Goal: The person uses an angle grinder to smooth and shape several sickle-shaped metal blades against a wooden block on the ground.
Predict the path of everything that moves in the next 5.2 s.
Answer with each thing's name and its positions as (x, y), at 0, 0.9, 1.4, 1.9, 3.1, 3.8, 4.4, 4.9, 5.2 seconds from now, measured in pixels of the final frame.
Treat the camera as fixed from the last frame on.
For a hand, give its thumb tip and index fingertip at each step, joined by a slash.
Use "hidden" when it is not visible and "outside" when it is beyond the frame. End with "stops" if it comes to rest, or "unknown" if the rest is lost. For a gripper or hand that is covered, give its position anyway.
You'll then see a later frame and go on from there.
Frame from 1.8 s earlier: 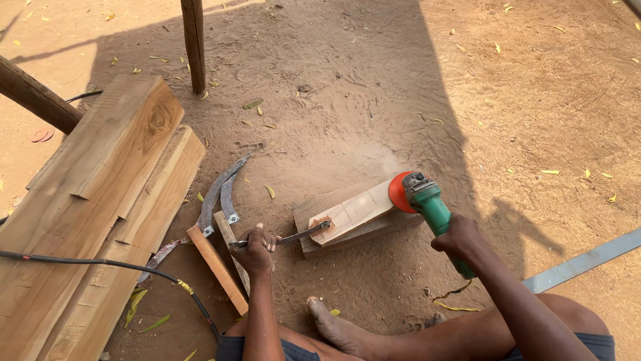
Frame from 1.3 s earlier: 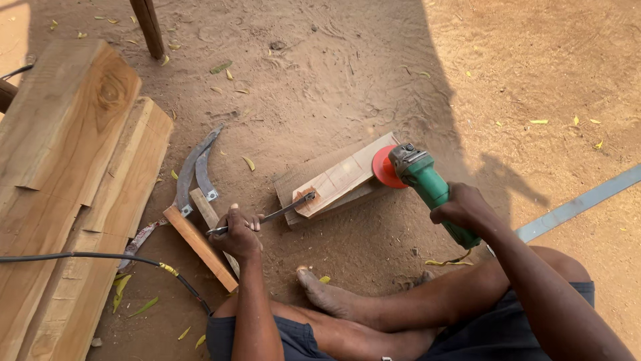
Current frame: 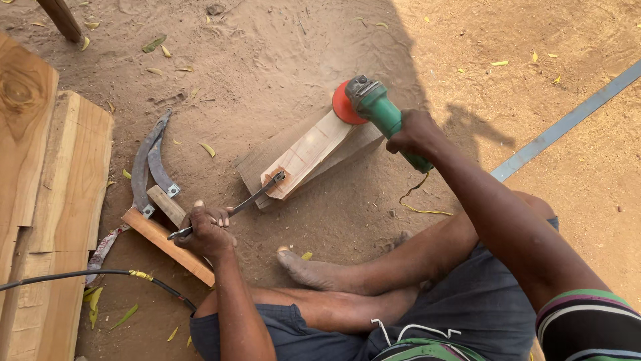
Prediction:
green angle grinder with orange disc: (382, 113) (400, 115) (359, 161) (386, 119) (346, 129) (373, 101) (416, 112) (402, 116) (391, 137)
curved blade on wide pale wooden handle: (283, 174) (287, 172) (293, 166) (291, 162) (289, 158) (289, 156) (286, 165) (289, 167) (293, 170)
left hand: (197, 202)/(211, 223) (203, 200)/(216, 219) (214, 194)/(232, 212) (213, 193)/(232, 211) (214, 192)/(230, 210) (217, 192)/(234, 206) (172, 205)/(199, 200) stops
right hand: (394, 147)/(400, 131) (404, 152)/(413, 135) (381, 195)/(387, 178) (398, 158)/(407, 137) (361, 165)/(367, 145) (384, 137)/(394, 122) (415, 149)/(422, 134) (408, 157)/(417, 138) (401, 175)/(407, 155)

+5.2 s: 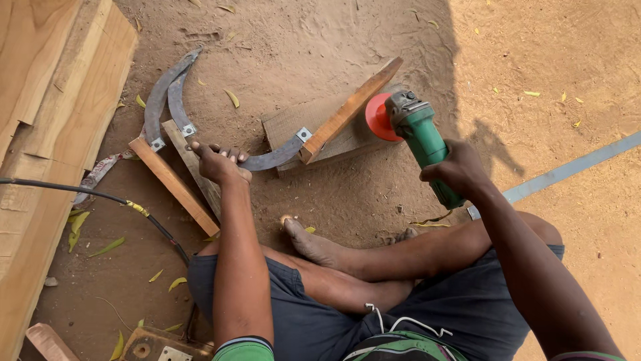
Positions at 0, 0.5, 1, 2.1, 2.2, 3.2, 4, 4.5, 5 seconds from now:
green angle grinder with orange disc: (423, 135) (390, 146) (395, 120) (363, 145) (368, 140) (410, 146) (420, 142) (450, 123) (381, 171)
curved blade on wide pale wooden handle: (316, 143) (315, 149) (316, 148) (305, 154) (307, 151) (317, 148) (319, 146) (320, 145) (311, 147)
left hand: (184, 143)/(213, 150) (187, 142)/(214, 148) (186, 144)/(211, 154) (182, 143)/(208, 152) (181, 146)/(208, 153) (183, 129)/(211, 143) (180, 131)/(208, 148) (181, 128)/(210, 146) (189, 134)/(216, 147)
right hand: (423, 175)/(432, 157) (399, 184)/(403, 157) (403, 162)/(412, 138) (381, 186)/(384, 163) (385, 182)/(385, 161) (416, 188)/(419, 161) (427, 183)/(437, 158) (446, 161)/(460, 140) (402, 213)/(408, 187)

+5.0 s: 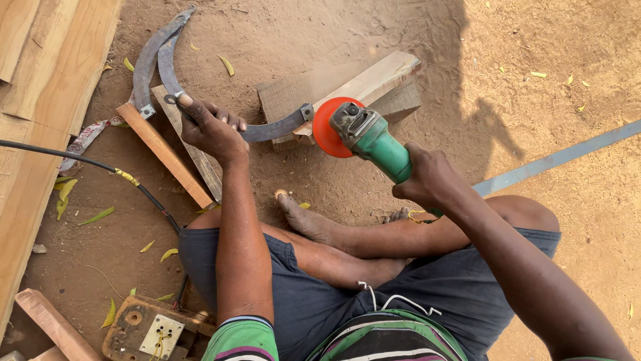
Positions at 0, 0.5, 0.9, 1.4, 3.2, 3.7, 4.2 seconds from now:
green angle grinder with orange disc: (381, 147) (433, 114) (467, 104) (438, 92) (442, 110) (458, 106) (464, 104)
curved blade on wide pale wooden handle: (309, 119) (318, 119) (315, 112) (305, 109) (306, 124) (311, 116) (316, 108)
left hand: (180, 99)/(210, 116) (176, 100)/(207, 119) (192, 100)/(212, 119) (190, 92)/(205, 127) (236, 152)/(240, 151) unknown
right hand: (399, 190)/(407, 165) (436, 157)/(449, 133) (459, 139)/(466, 121) (436, 126)/(446, 119) (426, 137)/(428, 136) (435, 131)/(436, 129) (445, 133)/(456, 125)

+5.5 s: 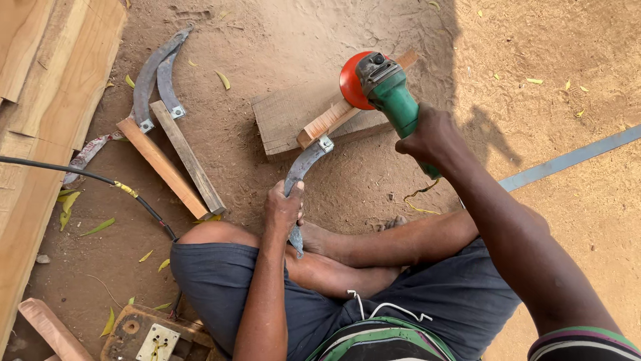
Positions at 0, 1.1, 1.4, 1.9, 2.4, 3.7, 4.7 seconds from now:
green angle grinder with orange disc: (398, 103) (360, 132) (394, 116) (435, 86) (394, 110) (448, 89) (365, 121)
right hand: (402, 148)/(415, 124) (379, 177)/(385, 145) (404, 159)/(416, 134) (434, 131)/(455, 107) (404, 154)/(413, 130) (442, 119)/(442, 114) (381, 163)/(384, 138)

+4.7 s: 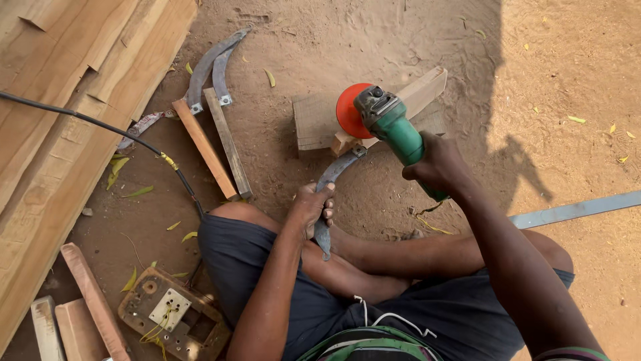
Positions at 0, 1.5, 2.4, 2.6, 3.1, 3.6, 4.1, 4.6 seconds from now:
green angle grinder with orange disc: (399, 132) (376, 139) (459, 96) (461, 116) (480, 140) (417, 152) (485, 125) (399, 125)
curved blade on wide pale wooden handle: (347, 142) (341, 150) (332, 130) (324, 121) (337, 126) (343, 128) stops
left hand: (334, 185)/(330, 195) (316, 181)/(312, 190) (299, 177)/(294, 186) (289, 164)/(285, 171) (289, 155)/(287, 155) (316, 155)/(299, 159) (320, 156)/(300, 160) (321, 155)/(299, 160)
right hand: (408, 175)/(415, 152) (394, 177)/(398, 154) (445, 130)/(458, 119) (451, 141)/(454, 139) (467, 170)/(478, 163) (418, 191)/(429, 169) (468, 158)/(487, 153) (399, 166)/(409, 149)

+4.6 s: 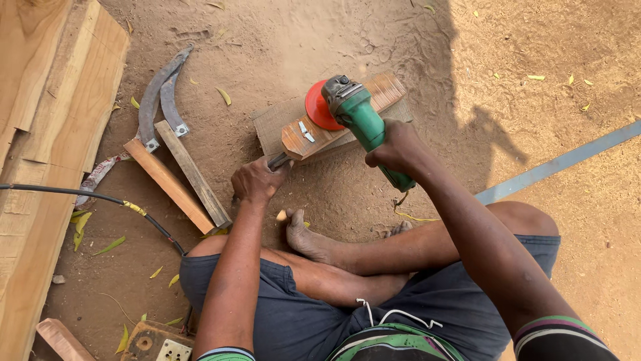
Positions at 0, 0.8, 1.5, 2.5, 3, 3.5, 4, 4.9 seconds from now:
green angle grinder with orange disc: (364, 120) (424, 80) (403, 97) (419, 110) (353, 121) (406, 94) (410, 128) (397, 132)
right hand: (371, 162)/(379, 142) (416, 118)/(435, 105) (404, 139)/(418, 121) (419, 150)/(433, 133) (367, 159)/(374, 139) (407, 134)/(423, 119) (411, 164)/(422, 146) (399, 175)/(413, 153)

